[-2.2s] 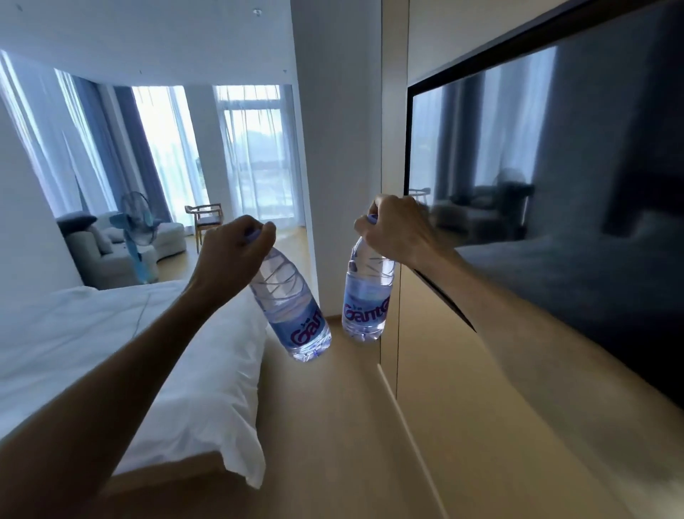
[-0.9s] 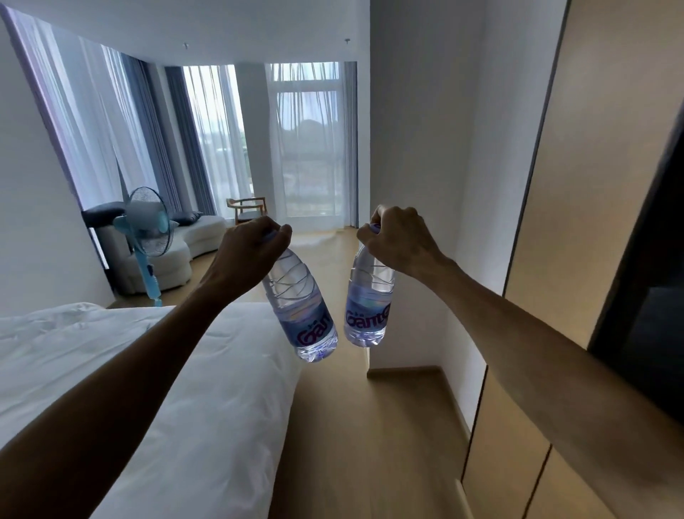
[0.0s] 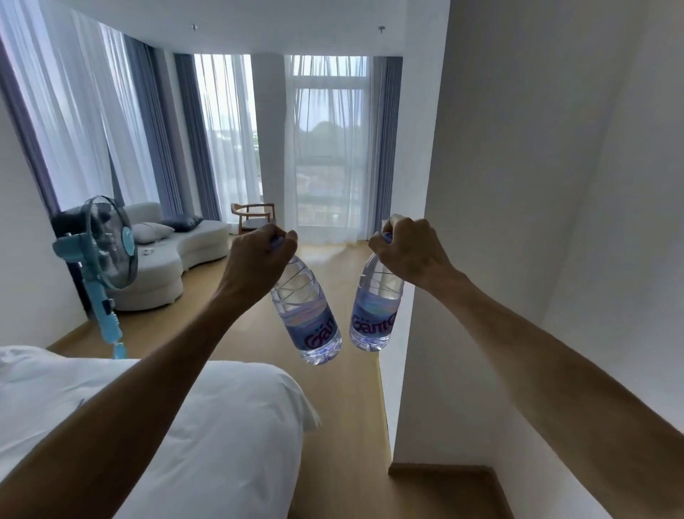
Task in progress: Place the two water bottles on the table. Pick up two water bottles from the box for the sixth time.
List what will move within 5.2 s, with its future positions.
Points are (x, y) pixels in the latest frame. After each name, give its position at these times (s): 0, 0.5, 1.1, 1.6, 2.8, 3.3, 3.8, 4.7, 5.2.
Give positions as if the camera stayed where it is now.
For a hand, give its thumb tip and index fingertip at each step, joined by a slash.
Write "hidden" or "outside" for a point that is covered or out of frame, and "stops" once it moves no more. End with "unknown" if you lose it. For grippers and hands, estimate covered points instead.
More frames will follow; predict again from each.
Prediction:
clear water bottle with blue label: (305, 308) (307, 247) (298, 218) (297, 198) (328, 184) (352, 182) (382, 188) (411, 200) (415, 204)
clear water bottle with blue label: (377, 296) (351, 243) (329, 214) (322, 197) (345, 183) (366, 182) (393, 188) (414, 205) (418, 207)
left hand: (292, 234)/(289, 248) (300, 200)/(297, 210) (291, 185)/(289, 193) (293, 173)/(292, 179) (326, 167)/(325, 171) (353, 170)/(351, 173) (386, 181)/(384, 183) (418, 200)/(416, 199) (422, 205)/(424, 203)
right hand: (377, 234)/(386, 242) (348, 203)/(354, 208) (325, 186)/(329, 189) (323, 177)/(326, 180) (347, 171)/(349, 174) (371, 173)/(372, 175) (400, 183)/(401, 185) (424, 203)/(423, 204) (426, 205)/(426, 206)

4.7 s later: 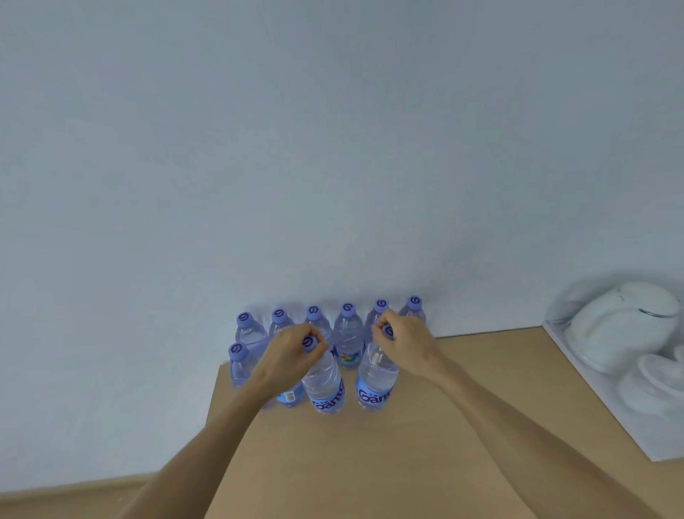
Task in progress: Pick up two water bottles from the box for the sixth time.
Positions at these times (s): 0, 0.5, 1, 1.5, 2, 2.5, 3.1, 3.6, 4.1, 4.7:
clear water bottle with blue label: (322, 380) (320, 364) (324, 367) (319, 366) (314, 368) (314, 368) hidden hidden hidden hidden
clear water bottle with blue label: (377, 373) (367, 358) (356, 365) (352, 363) (347, 364) (347, 364) hidden hidden hidden hidden
left hand: (322, 344)/(317, 352) (326, 340)/(327, 328) (325, 352)/(325, 337) (320, 356)/(316, 337) (321, 345)/(318, 325) (372, 282)/(376, 269) outside unknown
right hand: (376, 327)/(385, 334) (358, 324)/(369, 327) (338, 342)/(353, 339) (337, 350)/(346, 337) (337, 353)/(346, 332) (428, 311)/(443, 303) outside unknown

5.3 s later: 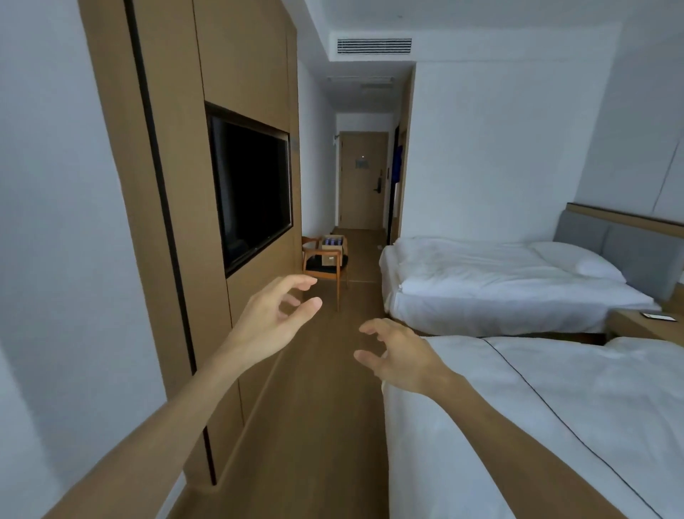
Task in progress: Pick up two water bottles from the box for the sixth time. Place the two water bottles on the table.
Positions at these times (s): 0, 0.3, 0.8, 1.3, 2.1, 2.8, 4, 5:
left hand: (317, 299)/(318, 278) (321, 248)/(321, 239) (341, 225)/(342, 220) (349, 212)/(349, 208) (344, 201)/(344, 199) (345, 199)/(344, 197) (344, 205)/(343, 204) (331, 231)/(331, 232)
right hand: (354, 350)/(358, 328) (348, 290)/(352, 280) (359, 255)/(361, 250) (364, 236)/(365, 232) (358, 219)/(359, 216) (355, 210)/(357, 208) (351, 210)/(351, 211) (339, 234)/(339, 236)

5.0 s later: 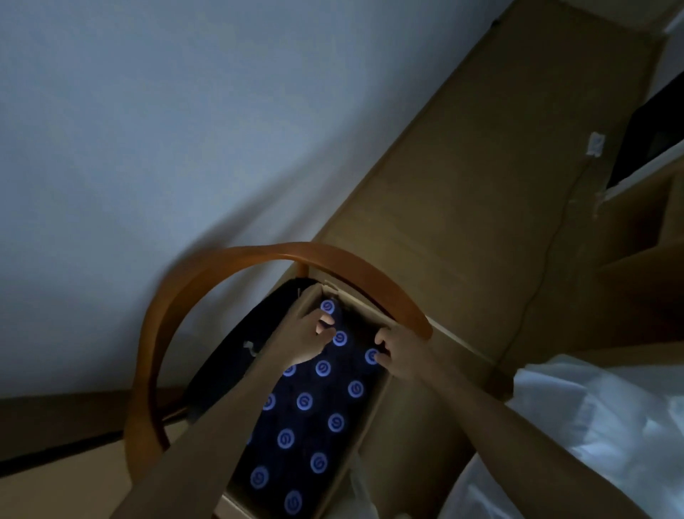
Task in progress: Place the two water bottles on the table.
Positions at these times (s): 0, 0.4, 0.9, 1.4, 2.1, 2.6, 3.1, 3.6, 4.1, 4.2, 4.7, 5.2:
clear water bottle with blue label: (339, 341) (339, 341) (335, 336) (332, 346) outside hidden hidden hidden hidden hidden hidden hidden
clear water bottle with colorful label: (371, 358) (369, 361) (374, 349) (379, 345) outside hidden hidden hidden hidden hidden hidden hidden
left hand: (334, 327)/(333, 322) (342, 339)/(343, 330) (348, 341)/(339, 329) (320, 335)/(311, 335) unknown
right hand: (374, 353)/(376, 339) (367, 364)/(361, 349) (365, 360)/(369, 344) (378, 331)/(383, 321) (152, 494)/(175, 472) unknown

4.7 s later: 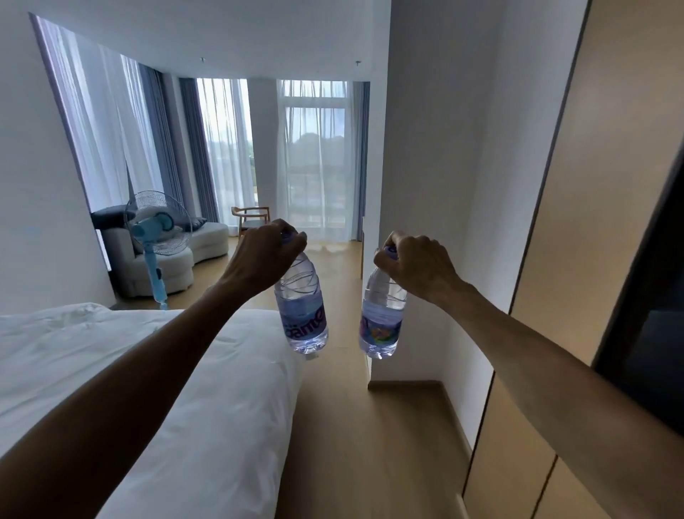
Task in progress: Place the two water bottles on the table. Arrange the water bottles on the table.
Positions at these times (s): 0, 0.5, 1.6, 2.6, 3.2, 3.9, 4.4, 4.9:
clear water bottle with blue label: (300, 301) (312, 249) (307, 212) (302, 200) (303, 195) (321, 192) (345, 190) (369, 197)
clear water bottle with colorful label: (383, 306) (367, 247) (334, 211) (320, 197) (320, 195) (336, 192) (354, 191) (376, 196)
left hand: (301, 234)/(292, 236) (317, 209)/(311, 208) (310, 188)/(307, 189) (304, 183)/(302, 185) (305, 181)/(303, 182) (324, 181)/(323, 182) (347, 182)/(347, 182) (372, 189)/(371, 190)
right hand: (377, 249)/(388, 252) (360, 209)/(368, 213) (328, 191)/(333, 193) (318, 185)/(321, 186) (319, 184)/(321, 186) (335, 184)/(338, 185) (356, 184)/(358, 185) (380, 190)/(382, 192)

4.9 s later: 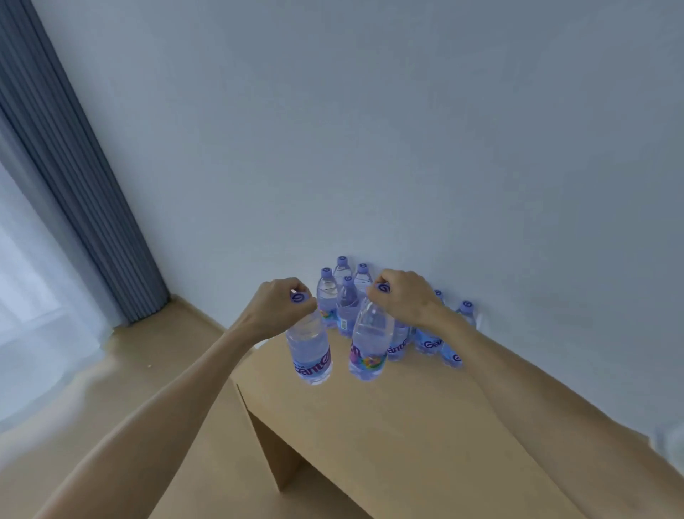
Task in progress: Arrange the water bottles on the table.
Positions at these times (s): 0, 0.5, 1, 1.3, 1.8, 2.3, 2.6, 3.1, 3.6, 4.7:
clear water bottle with blue label: (308, 342) (388, 335) (417, 337) stops
clear water bottle with colorful label: (372, 336) (431, 337) (445, 341) stops
left hand: (310, 300)/(307, 304) (393, 307)/(387, 308) (432, 316)/(430, 312) (435, 314)/(434, 310) (430, 315)/(431, 311) (415, 287)/(413, 286) (365, 279)/(364, 280) (342, 258)/(339, 252) (344, 262)/(343, 259) (385, 278)/(391, 272)
right hand: (373, 290)/(388, 299) (439, 304)/(446, 312) (447, 319)/(455, 322) (448, 322)/(453, 322) (444, 323)/(453, 323) (442, 299)/(456, 306) (414, 286)/(421, 290) (372, 266)/(377, 262) (359, 271)/(363, 262) (408, 290)/(413, 280)

